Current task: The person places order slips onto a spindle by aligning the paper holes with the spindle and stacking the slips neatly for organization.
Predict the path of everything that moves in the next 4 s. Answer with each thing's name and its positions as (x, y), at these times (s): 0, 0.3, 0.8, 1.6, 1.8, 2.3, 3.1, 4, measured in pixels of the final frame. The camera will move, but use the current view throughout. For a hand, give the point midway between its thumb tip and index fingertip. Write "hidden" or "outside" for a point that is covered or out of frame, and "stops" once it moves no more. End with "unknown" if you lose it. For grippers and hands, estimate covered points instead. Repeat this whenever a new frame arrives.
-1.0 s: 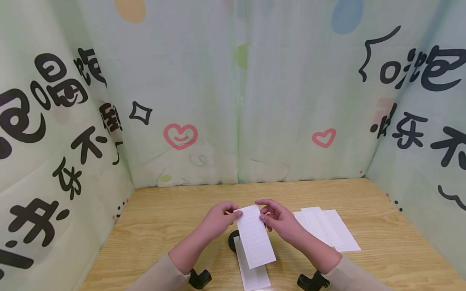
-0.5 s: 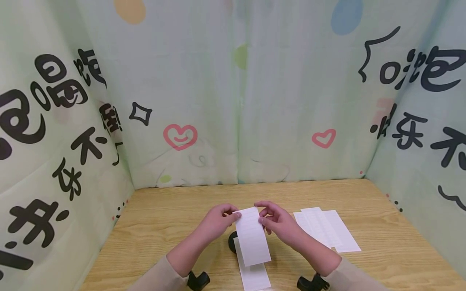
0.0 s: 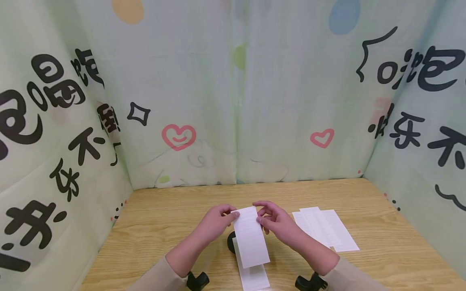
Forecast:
white paper order slip: (251, 237) (251, 237) (249, 236) (249, 239) (249, 239) (250, 241) (251, 246) (250, 252)
left hand: (246, 212) (245, 212) (246, 213) (242, 212) (242, 213) (242, 214) (243, 219) (243, 225)
right hand: (260, 210) (259, 210) (257, 211) (256, 211) (256, 212) (255, 213) (256, 218) (256, 225)

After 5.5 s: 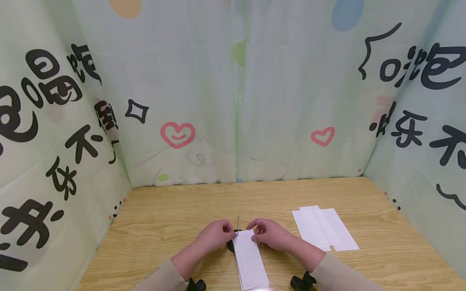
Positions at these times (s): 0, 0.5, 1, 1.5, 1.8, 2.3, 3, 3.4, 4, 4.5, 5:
right hand: (255, 232) (255, 234) (255, 235) (255, 236) (256, 235) (258, 233) (276, 226) (288, 221) (306, 212) (319, 210) (321, 208)

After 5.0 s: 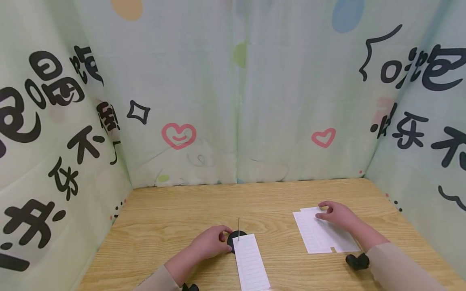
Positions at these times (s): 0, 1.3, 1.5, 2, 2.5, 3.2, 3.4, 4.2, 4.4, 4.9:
white paper order slip: (319, 228) (321, 227) (321, 227) (322, 226) (323, 226) (326, 228) (326, 228) (320, 229) (316, 230) (310, 231)
right hand: (322, 209) (320, 211) (320, 211) (323, 207) (326, 206) (331, 205) (332, 205) (325, 205) (322, 206) (313, 206)

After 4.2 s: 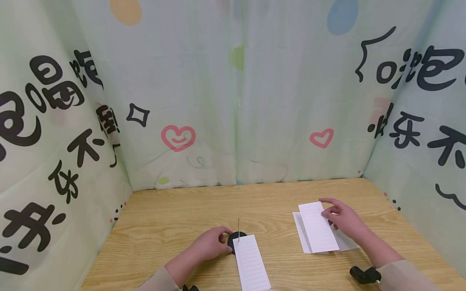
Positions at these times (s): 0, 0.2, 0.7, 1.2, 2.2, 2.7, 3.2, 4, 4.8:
white paper order slip: (318, 227) (315, 228) (307, 229) (296, 228) (280, 228) (274, 230) (267, 233) (260, 236) (257, 237)
left hand: (239, 240) (239, 240) (239, 240) (239, 240) (239, 239) (239, 239) (239, 240) (239, 235) (235, 216)
right hand: (325, 205) (322, 206) (312, 206) (303, 204) (286, 203) (279, 204) (273, 206) (265, 208) (263, 209)

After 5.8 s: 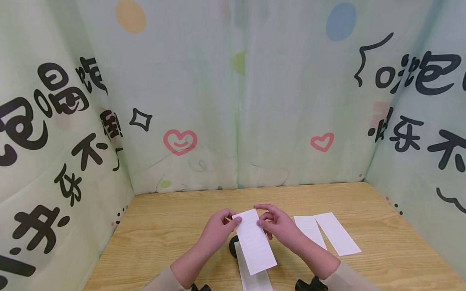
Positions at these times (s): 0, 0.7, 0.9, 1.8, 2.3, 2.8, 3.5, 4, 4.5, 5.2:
white paper order slip: (255, 241) (253, 243) (253, 243) (251, 243) (251, 244) (252, 246) (252, 253) (251, 258) (253, 263) (253, 265)
left hand: (247, 217) (247, 218) (247, 218) (244, 217) (245, 217) (244, 220) (244, 227) (244, 232) (244, 236) (244, 241)
right hand: (261, 213) (261, 214) (261, 214) (259, 215) (259, 217) (258, 218) (258, 224) (258, 229) (258, 234) (257, 237)

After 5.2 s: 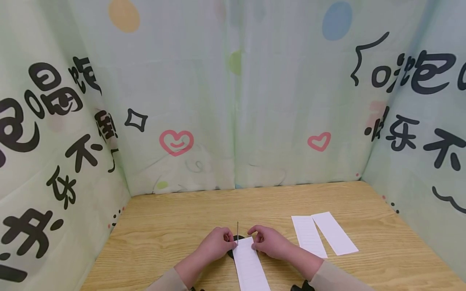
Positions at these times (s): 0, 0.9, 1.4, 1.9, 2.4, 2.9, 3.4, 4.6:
right hand: (255, 238) (262, 235) (276, 231) (296, 223) (307, 220) (311, 224) (308, 222) (306, 221)

